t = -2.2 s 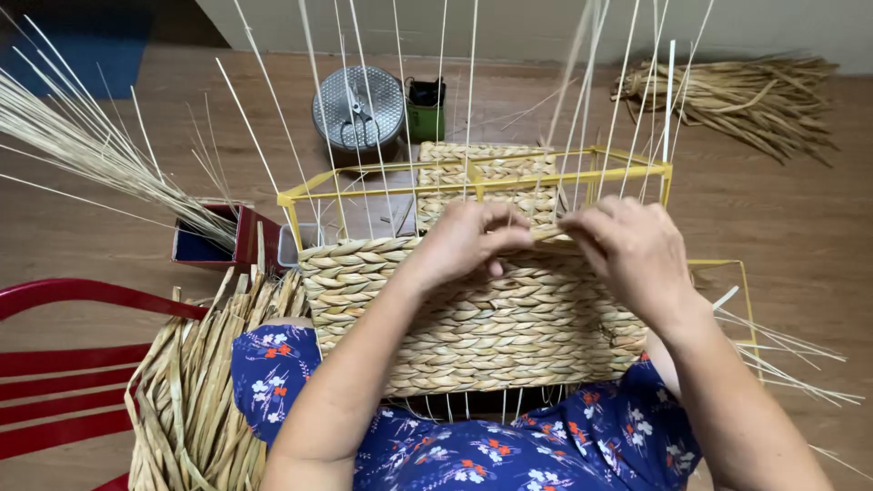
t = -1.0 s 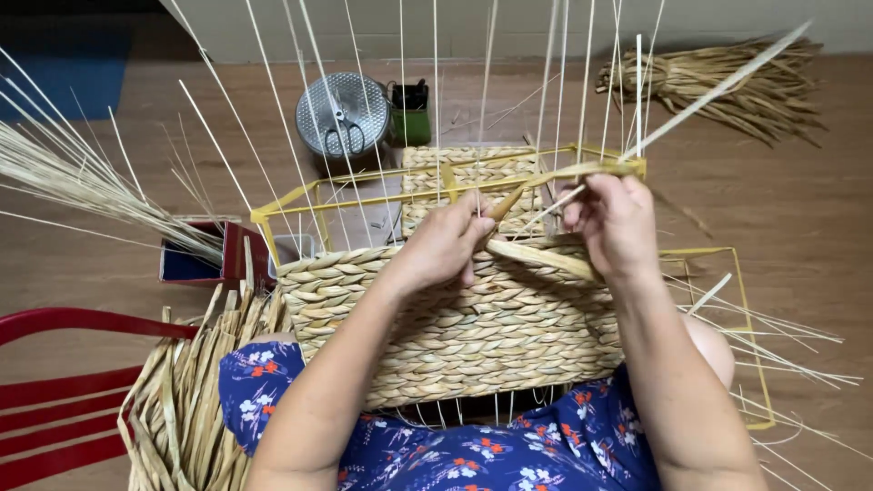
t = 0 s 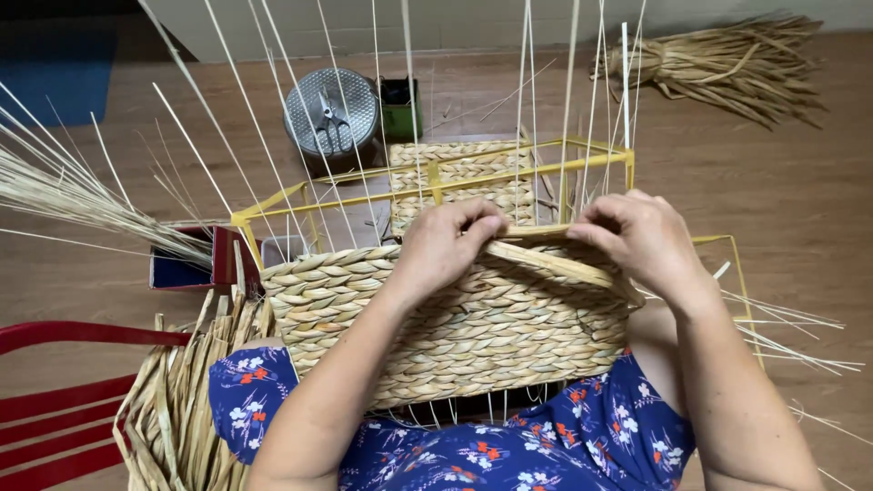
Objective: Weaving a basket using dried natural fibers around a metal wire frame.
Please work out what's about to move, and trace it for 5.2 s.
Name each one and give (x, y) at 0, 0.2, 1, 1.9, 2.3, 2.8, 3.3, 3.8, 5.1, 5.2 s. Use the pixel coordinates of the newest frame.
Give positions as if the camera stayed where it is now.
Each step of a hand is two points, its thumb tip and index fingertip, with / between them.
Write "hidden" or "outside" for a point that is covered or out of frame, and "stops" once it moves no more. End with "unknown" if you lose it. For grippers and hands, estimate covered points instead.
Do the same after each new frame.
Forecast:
tan-brown dried fiber strand: (552, 263) (552, 263) (582, 172) (558, 235) (661, 251) (631, 254) (601, 257) (571, 260) (709, 184) (665, 159)
pale greenish dried fiber strand: (543, 230) (545, 229) (527, 234) (557, 266) (558, 263) (562, 235) (575, 189) (564, 213) (570, 235) (571, 237)
left hand: (502, 227)/(506, 226) (468, 226)/(472, 215) (509, 225)/(499, 219) (519, 230)/(525, 217) (506, 217)/(511, 203) (550, 258)/(546, 235) (522, 233)/(523, 216) (530, 223)/(525, 216) (560, 226)/(550, 219) (546, 220)/(533, 214)
right hand: (569, 234)/(578, 223) (583, 237)/(612, 231) (546, 238)/(549, 223) (595, 220)/(590, 197) (585, 239)/(618, 234) (593, 245)/(595, 234) (532, 201)/(530, 192) (612, 210)/(591, 198) (623, 221)/(623, 203) (592, 228)/(591, 220)

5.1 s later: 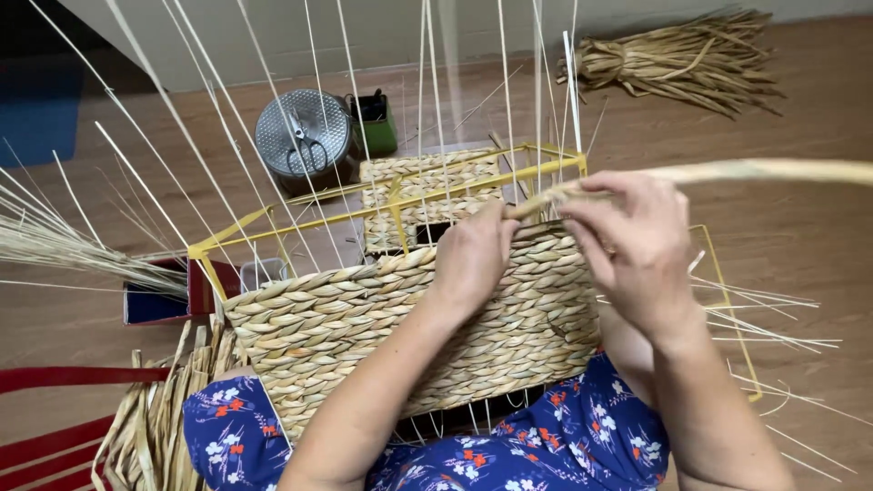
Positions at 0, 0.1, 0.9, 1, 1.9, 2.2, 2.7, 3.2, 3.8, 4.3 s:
tan-brown dried fiber strand: (655, 176) (616, 153) (545, 216) (551, 217) (612, 215) (704, 234) (568, 236) (598, 256) (571, 241) (659, 88)
pale greenish dried fiber strand: (527, 236) (527, 238) (550, 257) (549, 253) (544, 242) (629, 169) (623, 140) (569, 208) (575, 215) (579, 220)
left hand: (521, 226)/(511, 221) (507, 222)/(495, 216) (512, 220)/(511, 213) (513, 225)/(513, 223) (497, 220)/(500, 194) (534, 220)/(527, 215) (521, 206)/(515, 202) (542, 217)/(546, 201) (541, 225)/(531, 170) (538, 208)/(527, 199)
right hand: (572, 219)/(568, 202) (545, 228)/(541, 220) (580, 207)/(567, 182) (573, 223)/(585, 178) (575, 262)/(576, 245) (559, 214)/(556, 204) (595, 170)/(581, 175) (588, 213)/(603, 199) (592, 265)/(599, 236) (562, 197)/(567, 198)

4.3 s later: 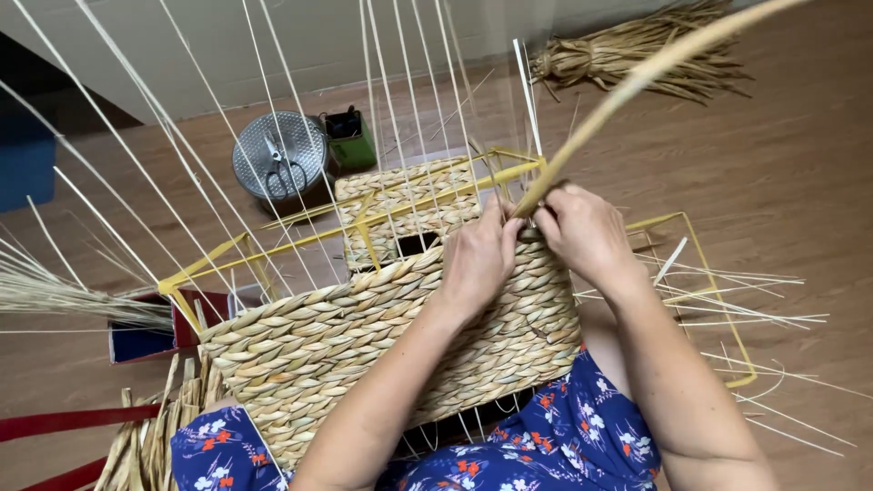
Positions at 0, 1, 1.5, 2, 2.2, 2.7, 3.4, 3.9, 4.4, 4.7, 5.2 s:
tan-brown dried fiber strand: (621, 95) (567, 218) (607, 213) (562, 215) (558, 221) (580, 261) (589, 235) (589, 235) (589, 235) (589, 235) (595, 243)
pale greenish dried fiber strand: (555, 229) (564, 238) (558, 234) (533, 124) (518, 111) (511, 110) (513, 163) (506, 167) (577, 167) (579, 181) (646, 143)
left hand: (515, 218)/(504, 210) (536, 207)/(539, 202) (528, 220)/(530, 191) (536, 221)/(522, 222) (536, 217)/(522, 218) (535, 214)/(529, 192) (537, 209)/(541, 204) (536, 206)/(541, 197) (532, 195)/(536, 185) (554, 218)/(560, 197) (564, 209)/(558, 198)
right hand: (538, 206)/(544, 206) (585, 219)/(603, 224) (582, 249)/(587, 237) (577, 168)/(572, 151) (550, 182)/(540, 180) (542, 232)/(538, 209) (577, 188)/(569, 172) (562, 209)/(553, 180) (605, 169)/(607, 162) (580, 187)/(584, 164) (657, 170)/(643, 147)

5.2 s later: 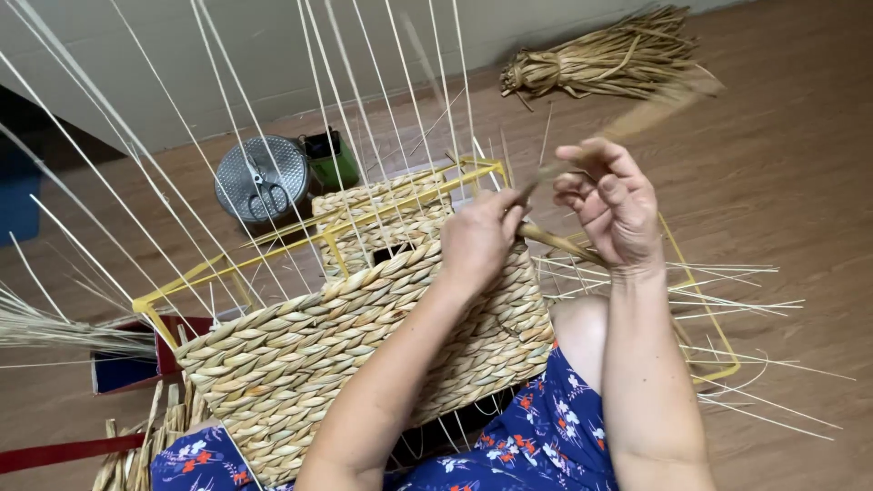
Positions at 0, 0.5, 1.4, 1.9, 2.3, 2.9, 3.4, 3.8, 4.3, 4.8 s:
woven basket on yellow wire frame: (368, 338) (368, 338) (370, 338) (370, 334) (368, 337) (362, 333) (365, 336) (366, 333) (371, 334) (350, 348)
tan-brown dried fiber strand: (557, 241) (547, 208) (521, 142) (525, 138) (616, 157) (582, 152) (442, 150) (494, 141) (467, 226) (397, 262)
pale greenish dried fiber strand: (600, 143) (554, 137) (484, 162) (449, 175) (476, 209) (460, 253) (499, 323) (448, 348) stops
left hand: (528, 211)/(523, 200) (519, 198)/(520, 185) (495, 198)/(493, 193) (504, 202)/(492, 201) (509, 229)/(485, 220) (470, 292)/(492, 291) (514, 364)/(501, 361) (488, 216)/(480, 191) (457, 229)/(450, 211) (275, 340)/(267, 321)
right hand: (610, 168)/(596, 147) (530, 208)/(518, 203) (515, 209)/(509, 195) (518, 222)/(509, 188) (515, 218)/(513, 189) (530, 204)/(517, 187) (506, 208)/(501, 194) (513, 199)/(506, 187) (500, 223)/(489, 206) (550, 188)/(545, 175)

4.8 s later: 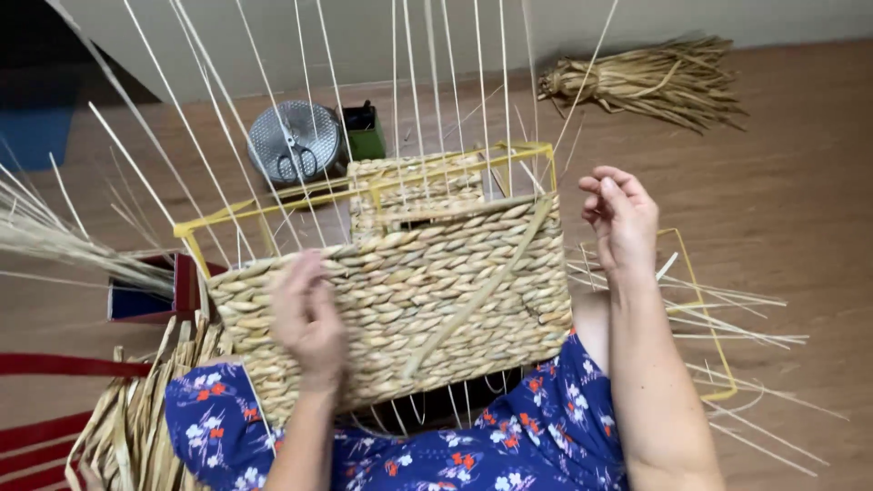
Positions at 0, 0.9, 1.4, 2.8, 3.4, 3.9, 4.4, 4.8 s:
woven basket on yellow wire frame: (389, 300) (392, 305) (392, 305) (373, 294) (376, 279) stops
tan-brown dried fiber strand: (443, 211) (443, 211) (443, 211) (442, 218) hidden hidden (484, 225) (482, 198)
pale greenish dried fiber strand: (484, 291) (484, 291) (484, 291) (484, 291) (476, 262) (612, 195) (372, 222) (373, 254)
left hand: (319, 279)/(316, 259) (257, 356)/(247, 335) (262, 347)/(253, 328) (356, 312)/(366, 291) (490, 209)/(503, 189) (524, 196)/(522, 190) (459, 213)/(459, 203) (467, 231)/(472, 213)
right hand: (601, 183)/(598, 169) (582, 206)/(574, 196) (579, 208)/(576, 202) (558, 210)/(536, 184) (527, 200)/(525, 187) (541, 182)/(530, 175) (517, 196)/(509, 179) (551, 170)/(541, 169)

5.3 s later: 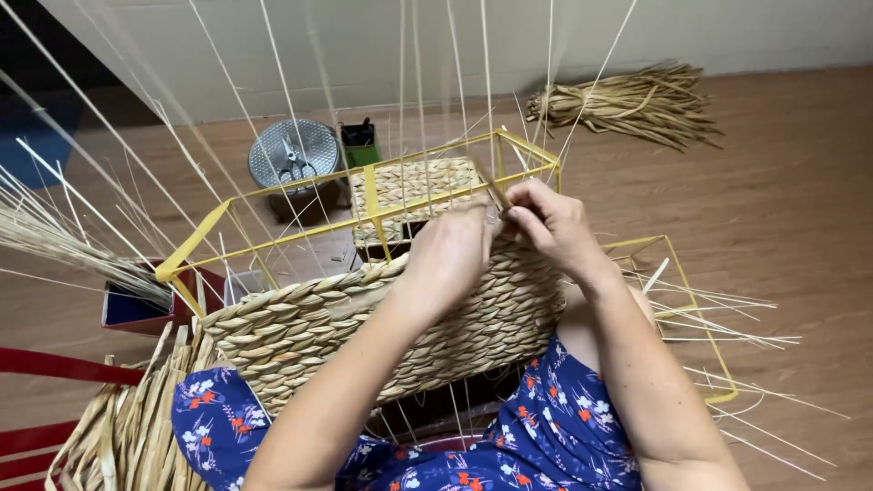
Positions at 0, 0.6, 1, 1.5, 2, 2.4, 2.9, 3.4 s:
tan-brown dried fiber strand: (487, 184) (466, 229) hidden hidden hidden hidden hidden hidden
pale greenish dried fiber strand: (428, 265) (475, 257) (501, 237) (469, 233) (452, 207) (440, 189) (380, 269) (368, 271)
left hand: (496, 225)/(490, 215) (462, 235)/(462, 225) (489, 286)/(487, 224) (452, 249)/(458, 233) (456, 231)/(461, 230) (486, 243)/(473, 241) (478, 249)/(488, 223) (462, 290)/(458, 235)
right hand: (513, 209)/(510, 199) (499, 222)/(490, 208) (509, 212)/(505, 197) (479, 236)/(473, 219) (483, 227)/(484, 218) (491, 218)/(490, 210) (483, 221)/(469, 212) (483, 219)/(481, 204)

